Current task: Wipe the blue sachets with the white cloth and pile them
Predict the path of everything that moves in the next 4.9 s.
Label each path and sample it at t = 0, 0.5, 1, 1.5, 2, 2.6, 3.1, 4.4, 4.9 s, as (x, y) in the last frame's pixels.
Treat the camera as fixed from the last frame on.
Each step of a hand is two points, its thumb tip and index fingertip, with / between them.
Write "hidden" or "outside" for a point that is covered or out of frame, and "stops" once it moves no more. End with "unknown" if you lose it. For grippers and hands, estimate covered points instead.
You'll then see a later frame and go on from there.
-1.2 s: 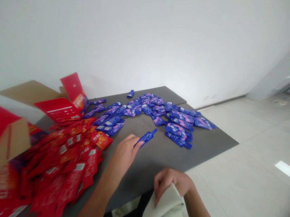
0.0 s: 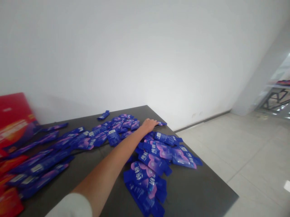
blue sachet: (124, 156) (124, 156) (124, 156) (127, 157) (113, 160) (85, 193) outside outside outside
left hand: (157, 127)/(158, 124) (148, 125)/(148, 124) (125, 155)/(124, 147) (131, 162)/(126, 151) (113, 175)/(109, 169) (81, 204)/(79, 203) outside unknown

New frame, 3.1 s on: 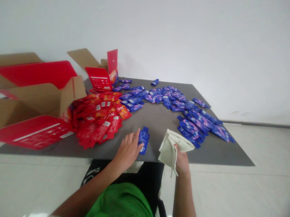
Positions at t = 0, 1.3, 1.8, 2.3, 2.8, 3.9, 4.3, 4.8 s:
white cloth: (172, 148) (142, 135) (140, 139) (139, 146) (136, 152) (142, 132) (143, 130) (164, 141)
blue sachet: (143, 140) (141, 146) (141, 148) (143, 135) (144, 137) (141, 146) (141, 144) (143, 140)
left hand: (141, 144)/(140, 131) (139, 161)/(141, 157) (139, 160)/(141, 156) (139, 160)/(139, 158) (139, 160)/(138, 159) (139, 160)/(141, 155) (139, 160)/(142, 155) (144, 145)/(141, 132)
right hand: (172, 142)/(170, 139) (148, 136)/(141, 131) (146, 139)/(140, 134) (144, 146)/(138, 141) (145, 149)/(138, 144) (147, 134)/(141, 127) (148, 132)/(142, 127) (167, 143)/(163, 138)

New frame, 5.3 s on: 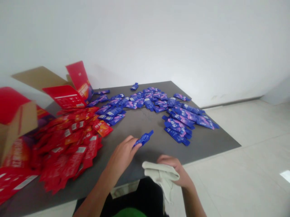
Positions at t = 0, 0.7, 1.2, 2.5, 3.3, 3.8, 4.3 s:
white cloth: (162, 175) (167, 183) (167, 185) (165, 180) (162, 179) (162, 178) (164, 179)
blue sachet: (144, 139) (163, 130) (170, 122) stops
blue sachet: (117, 119) (117, 119) (117, 119) (117, 119) (121, 116) (124, 118) (132, 131)
left hand: (140, 143)/(140, 145) (166, 135)/(164, 126) (163, 124)/(165, 122) (159, 120)/(155, 125) (121, 119)/(118, 116) (125, 123)/(122, 123) (134, 136)/(130, 132)
right hand: (160, 176)/(157, 176) (166, 182)/(159, 178) (167, 184)/(158, 178) (168, 186)/(159, 180) (161, 178)/(156, 180) (163, 178)/(156, 181) (164, 179)/(159, 180)

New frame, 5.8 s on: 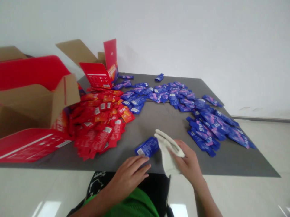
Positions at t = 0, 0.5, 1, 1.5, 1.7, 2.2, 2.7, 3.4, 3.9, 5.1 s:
white cloth: (169, 151) (151, 131) (146, 142) (144, 142) (149, 132) (152, 131) (151, 133) (136, 149) (163, 136) (187, 177)
blue sachet: (147, 148) (145, 147) (140, 150) (140, 151) (143, 148) (144, 147) (143, 148) (150, 137) (147, 144) (185, 127)
left hand: (146, 173)/(150, 166) (143, 172)/(147, 166) (141, 167)/(144, 163) (143, 173)/(143, 164) (142, 171)/(143, 163) (142, 170)/(143, 164) (142, 170)/(143, 164) (141, 170)/(141, 166) (144, 160)/(145, 152) (182, 127)/(182, 123)
right hand: (170, 151)/(166, 144) (158, 135)/(150, 128) (152, 141)/(145, 135) (152, 144)/(144, 137) (155, 137)/(148, 129) (157, 136)/(151, 128) (157, 138)/(150, 129) (147, 149)/(139, 139) (170, 139)/(164, 129) (187, 176)/(178, 175)

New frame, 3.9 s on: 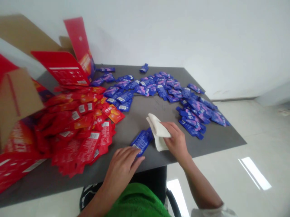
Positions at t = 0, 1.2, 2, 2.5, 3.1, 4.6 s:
white cloth: (158, 131) (185, 165) (180, 163) (183, 165) (177, 150) (147, 129)
blue sachet: (142, 142) (175, 118) stops
blue sachet: hidden hidden (128, 100) (142, 109) (149, 136) (143, 139)
left hand: (142, 158)/(142, 151) (174, 118)/(174, 114) (132, 109)/(127, 106) (141, 113)/(139, 114) (149, 159)/(151, 146) (149, 158)/(150, 151)
right hand: (165, 132)/(158, 124) (186, 165)/(178, 165) (180, 168)/(176, 168) (182, 166)/(176, 166) (177, 146)/(174, 144) (156, 132)/(146, 125)

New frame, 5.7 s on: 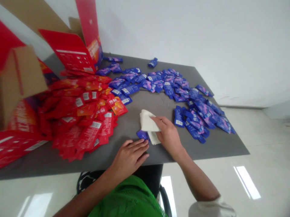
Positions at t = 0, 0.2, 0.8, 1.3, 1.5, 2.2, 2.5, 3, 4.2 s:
white cloth: (149, 124) (137, 136) (144, 133) (144, 131) (157, 120) (137, 133) (147, 125) (143, 130) (180, 158)
blue sachet: (143, 134) (153, 126) (155, 124) (156, 123) (147, 132) (155, 123) (143, 134) (144, 138) (159, 129)
left hand: (147, 154)/(149, 149) (147, 153)/(148, 151) (147, 153)/(148, 150) (147, 153)/(149, 149) (147, 152)/(150, 148) (146, 152)/(148, 150) (147, 152)/(150, 148) (147, 152)/(149, 149) (166, 125)/(159, 130)
right hand: (158, 129)/(148, 119) (149, 137)/(139, 128) (153, 135)/(143, 126) (154, 134)/(144, 125) (164, 124)/(156, 114) (149, 135)/(139, 126) (155, 128)/(147, 120) (152, 132)/(143, 123) (182, 156)/(175, 154)

